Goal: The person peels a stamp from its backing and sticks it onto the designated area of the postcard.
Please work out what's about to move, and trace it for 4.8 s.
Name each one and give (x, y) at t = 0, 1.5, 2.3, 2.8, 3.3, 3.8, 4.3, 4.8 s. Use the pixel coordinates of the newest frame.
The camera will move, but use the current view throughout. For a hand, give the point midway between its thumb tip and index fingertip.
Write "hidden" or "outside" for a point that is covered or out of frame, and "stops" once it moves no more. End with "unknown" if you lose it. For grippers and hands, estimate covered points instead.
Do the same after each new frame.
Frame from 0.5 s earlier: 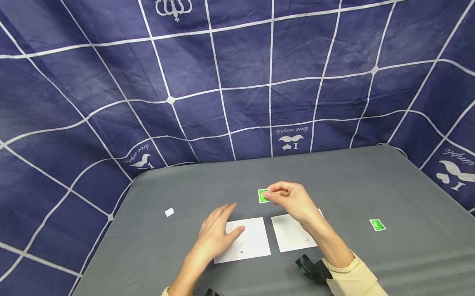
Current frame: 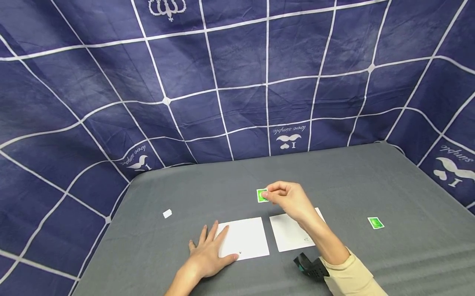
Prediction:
green postage stamp: (263, 195) (257, 222) stops
right hand: (263, 197) (256, 223) stops

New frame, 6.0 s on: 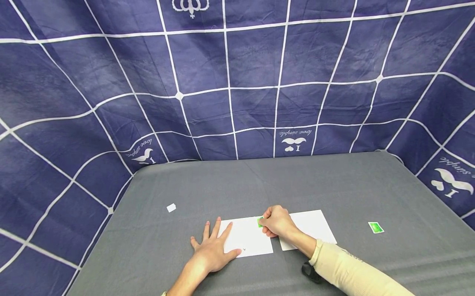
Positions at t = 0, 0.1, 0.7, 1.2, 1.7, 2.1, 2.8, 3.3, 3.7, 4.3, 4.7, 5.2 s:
right hand: (259, 226) (259, 226) (259, 226) (260, 226) (262, 224) (260, 222) (259, 214) (259, 215) (260, 215) (263, 214) (258, 212) (258, 211)

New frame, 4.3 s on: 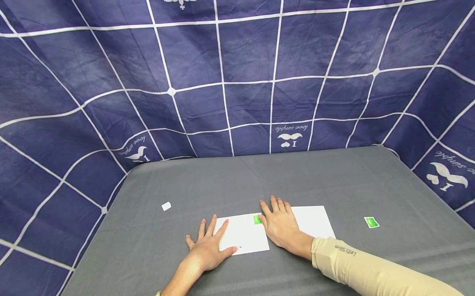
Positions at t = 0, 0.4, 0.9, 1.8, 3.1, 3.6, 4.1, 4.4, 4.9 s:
green postage stamp: (371, 222) (371, 222) (371, 222) (371, 222) (371, 222) (372, 222) (343, 204) (324, 193) (273, 201)
right hand: (259, 212) (254, 209) (254, 208) (257, 208) (324, 206) (382, 226) unknown

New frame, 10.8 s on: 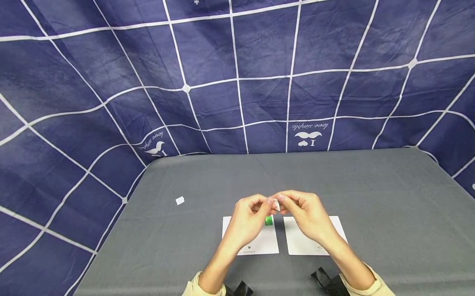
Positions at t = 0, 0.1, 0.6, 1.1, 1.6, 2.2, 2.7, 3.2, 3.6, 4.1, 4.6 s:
green postage stamp: (276, 205) (276, 205) (276, 204) (277, 203) (276, 204) (276, 204) (277, 204) (276, 203) (269, 196) (273, 196) (280, 199)
left hand: (272, 207) (272, 207) (273, 206) (274, 207) (274, 206) (274, 206) (274, 205) (273, 205) (267, 199) (270, 195) (273, 206)
right hand: (272, 201) (272, 201) (272, 201) (273, 201) (274, 200) (273, 200) (274, 200) (274, 200) (272, 201) (277, 197) (280, 194)

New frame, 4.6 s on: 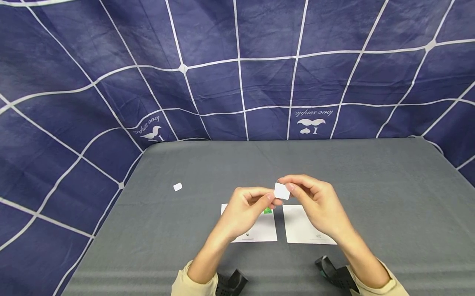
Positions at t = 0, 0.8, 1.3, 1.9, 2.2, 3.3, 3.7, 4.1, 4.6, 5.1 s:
right hand: (282, 186) (274, 191) (276, 192) (277, 190) (278, 189) (281, 186) (283, 185) (283, 184) (285, 183) (288, 181)

